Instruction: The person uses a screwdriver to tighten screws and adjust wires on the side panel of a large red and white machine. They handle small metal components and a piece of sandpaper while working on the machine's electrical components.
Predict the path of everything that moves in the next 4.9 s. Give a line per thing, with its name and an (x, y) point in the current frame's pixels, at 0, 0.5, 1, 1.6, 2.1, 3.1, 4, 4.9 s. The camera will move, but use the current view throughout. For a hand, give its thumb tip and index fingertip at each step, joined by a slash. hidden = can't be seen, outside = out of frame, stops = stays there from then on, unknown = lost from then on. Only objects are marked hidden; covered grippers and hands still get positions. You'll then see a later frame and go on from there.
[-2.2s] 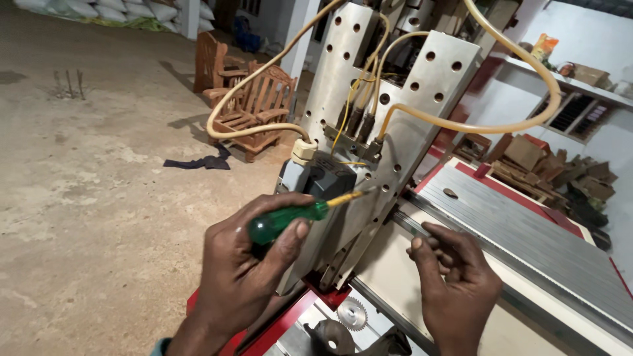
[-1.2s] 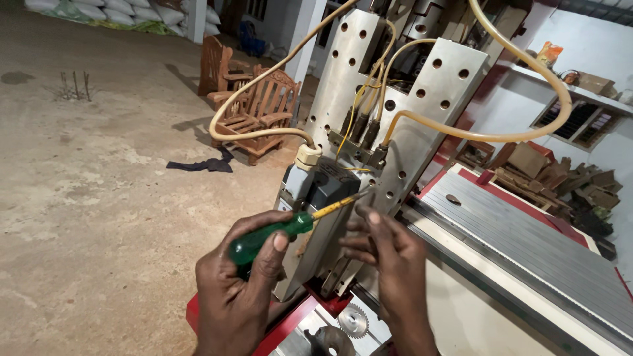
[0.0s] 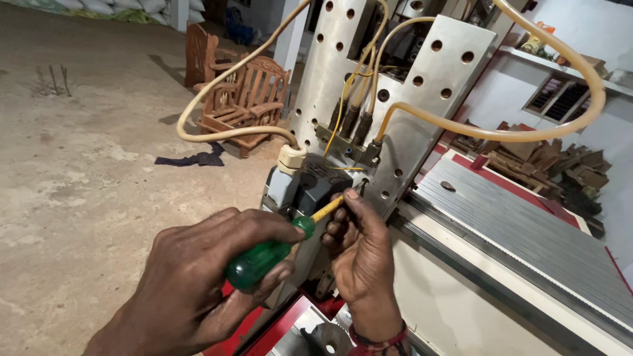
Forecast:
green-handled screwdriver with yellow shaft: (312, 222) (294, 213) (292, 242) (297, 261) (280, 277) (286, 237) (297, 208) (297, 194)
left hand: (278, 271)/(288, 237) (259, 231)/(270, 218) (247, 255)/(273, 262) (257, 276)/(290, 304) (244, 322)/(239, 293) (250, 283)/(251, 244) (266, 254)/(278, 210) (268, 212)/(257, 190)
right hand: (357, 195)/(346, 200) (350, 192)/(347, 202) (343, 200)/(340, 211) (335, 208)/(335, 218) (375, 212)/(346, 220) (361, 203)/(340, 197) (363, 190)/(350, 192) (367, 186)/(351, 192)

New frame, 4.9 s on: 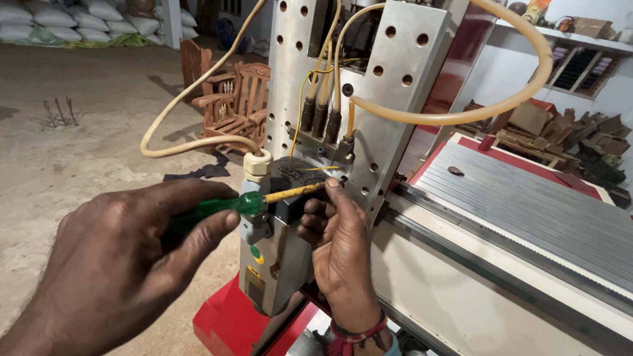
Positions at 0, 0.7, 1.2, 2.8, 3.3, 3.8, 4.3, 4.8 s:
green-handled screwdriver with yellow shaft: (263, 201) (251, 203) (239, 230) (141, 198) (192, 175) (192, 173) (190, 173) (167, 163)
left hand: (227, 223)/(218, 202) (215, 208)/(218, 222) (194, 248)/(200, 250) (108, 216)/(103, 197) (157, 193)/(154, 174) (157, 193)/(154, 175) (155, 186)/(162, 182) (133, 181)/(136, 170)
right hand: (338, 184)/(324, 192) (334, 185)/(319, 192) (329, 195)/(317, 198) (379, 202)/(367, 207) unknown

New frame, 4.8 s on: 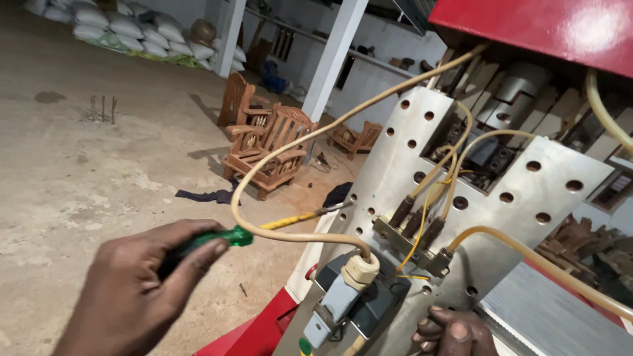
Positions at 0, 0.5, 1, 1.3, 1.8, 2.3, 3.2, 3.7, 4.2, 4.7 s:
green-handled screwdriver with yellow shaft: (251, 233) (244, 223) (134, 235) (144, 300) outside (542, 35) outside (362, 28) (331, 159) (334, 153)
reddish-brown sandpaper strip: hidden hidden hidden hidden (199, 257) (255, 254) (266, 258) (262, 256) (223, 256) (169, 122)
left hand: (215, 250)/(216, 233) (210, 247)/(214, 222) (83, 243)/(81, 232) (149, 307)/(135, 278) (401, 285)/(349, 227) (372, 292)/(359, 249) (366, 282)/(369, 253) (373, 284)/(371, 256) (373, 276)/(350, 247) (304, 180)/(322, 127)
right hand: (461, 325)/(438, 317) (433, 312)/(416, 313) (447, 336)/(453, 309) (270, 317)/(294, 221) outside (478, 69)/(480, 58) (471, 40)/(469, 51) (386, 62)/(382, 51) (376, 153)/(349, 132) (419, 128)/(401, 100)

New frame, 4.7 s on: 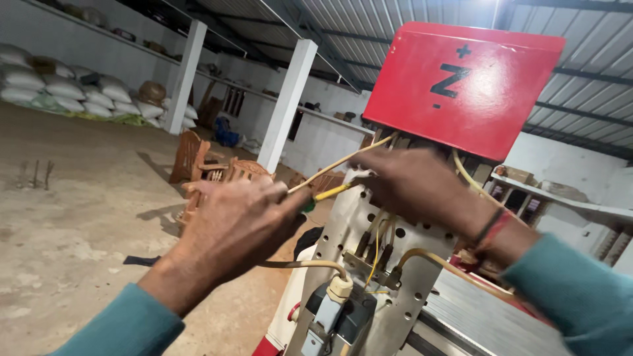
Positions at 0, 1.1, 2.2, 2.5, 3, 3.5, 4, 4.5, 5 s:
green-handled screwdriver with yellow shaft: (313, 201) (336, 167) (319, 181) (312, 192) (323, 197) (321, 196) (319, 196) (315, 181) (327, 171)
reddish-brown sandpaper strip: (198, 187) hidden hidden (241, 253) (236, 259) (234, 260) (233, 260) hidden hidden
left hand: (293, 221)/(303, 184) (330, 162)/(319, 163) (311, 196)/(306, 179) (311, 198)/(302, 206) (325, 198)/(310, 210) (331, 206)/(306, 211) (311, 193)/(304, 211) (311, 196)/(296, 181) (315, 180)/(299, 168)
right hand: (365, 182)/(353, 165) (435, 165)/(436, 157) (439, 163)/(439, 159) (437, 163)/(438, 158) (437, 160)/(436, 158) (437, 160)/(437, 159) (442, 159)/(443, 160) (436, 161)/(437, 161) (435, 164)/(437, 163)

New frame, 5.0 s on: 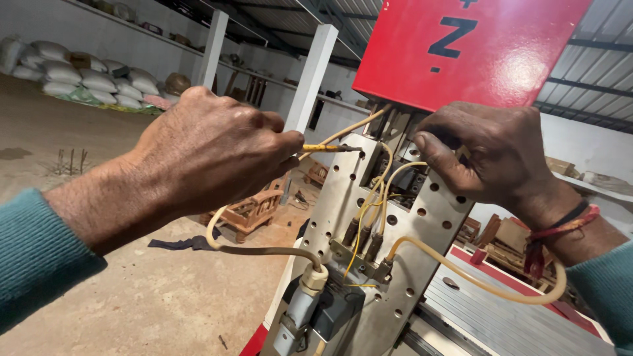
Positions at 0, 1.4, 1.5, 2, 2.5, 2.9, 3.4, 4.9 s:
green-handled screwdriver with yellow shaft: (300, 148) (321, 108) (314, 108) (277, 134) (271, 177) (271, 194) (271, 200) (271, 164)
reddish-brown sandpaper strip: hidden hidden (196, 51) (161, 136) (183, 223) (201, 252) (209, 263) (193, 128)
left hand: (285, 159)/(269, 146) (319, 96)/(286, 102) (312, 101)/(279, 111) (278, 112)/(258, 152) (256, 161)/(263, 197) (261, 179)/(270, 213) (262, 186)/(271, 221) (270, 177)/(258, 166)
right hand: (419, 136)/(424, 136) (424, 126)/(426, 127) (426, 126)/(427, 129) (431, 123)/(429, 126) (432, 122)/(426, 124) (427, 115)/(420, 120) (422, 115)/(419, 118) (429, 118)/(424, 120)

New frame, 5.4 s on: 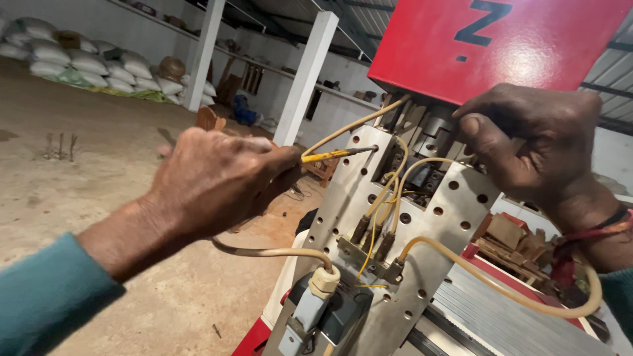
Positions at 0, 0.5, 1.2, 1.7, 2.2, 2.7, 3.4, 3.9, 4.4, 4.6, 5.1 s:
green-handled screwdriver with yellow shaft: (300, 160) (339, 134) (331, 107) (287, 130) (284, 186) (287, 204) (265, 147) (270, 133) (290, 124) (299, 119) (301, 109)
reddish-brown sandpaper strip: (199, 78) (195, 29) (175, 89) (165, 121) (203, 236) (223, 262) (176, 177) (133, 102) (155, 52) (171, 32) (153, 28)
left hand: (300, 167)/(274, 167) (316, 102)/(266, 119) (323, 86)/(297, 90) (283, 114)/(256, 147) (282, 165)/(281, 207) (284, 183)/(286, 222) (267, 157)/(257, 139) (269, 151)/(250, 130) (277, 138)/(257, 114) (285, 117)/(266, 104) (288, 110)/(253, 94)

